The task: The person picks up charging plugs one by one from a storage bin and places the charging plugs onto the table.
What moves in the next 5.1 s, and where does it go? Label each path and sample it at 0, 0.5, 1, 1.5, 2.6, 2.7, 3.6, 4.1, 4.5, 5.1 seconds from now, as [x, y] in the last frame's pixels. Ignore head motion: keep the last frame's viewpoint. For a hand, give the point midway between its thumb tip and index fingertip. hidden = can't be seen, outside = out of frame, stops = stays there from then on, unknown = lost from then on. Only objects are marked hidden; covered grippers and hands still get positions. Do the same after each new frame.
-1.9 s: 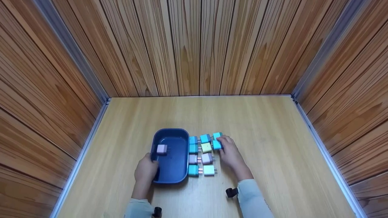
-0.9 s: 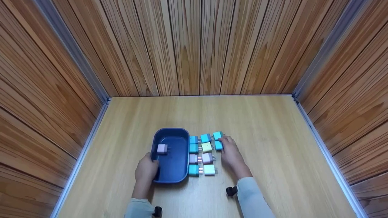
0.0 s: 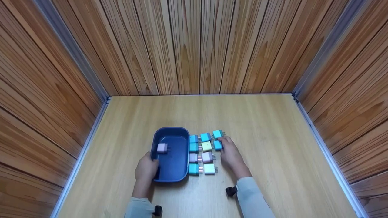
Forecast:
right hand: [222, 143] [222, 143] [218, 141] [210, 141] [185, 147] [182, 148] [170, 149] [167, 149] [167, 149] [164, 148]

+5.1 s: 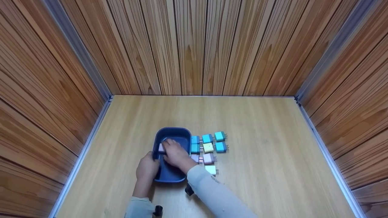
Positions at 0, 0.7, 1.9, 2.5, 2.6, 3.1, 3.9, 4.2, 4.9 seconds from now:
pale pink charging plug: [162, 148] [163, 149] [167, 153] [170, 157] [171, 158] [174, 160] [182, 158] [187, 156] [198, 155]
right hand: [165, 149] [166, 146] [170, 152] [173, 156] [174, 157] [176, 158] [185, 157] [190, 156] [202, 154]

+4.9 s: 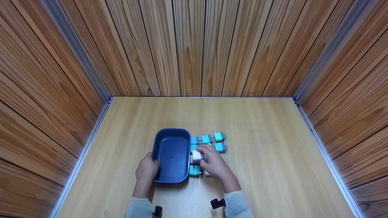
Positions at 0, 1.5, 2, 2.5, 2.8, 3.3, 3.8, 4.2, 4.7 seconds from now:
pale pink charging plug: [197, 156] [216, 154] [219, 156] [222, 156] stops
right hand: [201, 154] [220, 154] [223, 155] [226, 155] [226, 156] [226, 157] [226, 156] [230, 156] [234, 155]

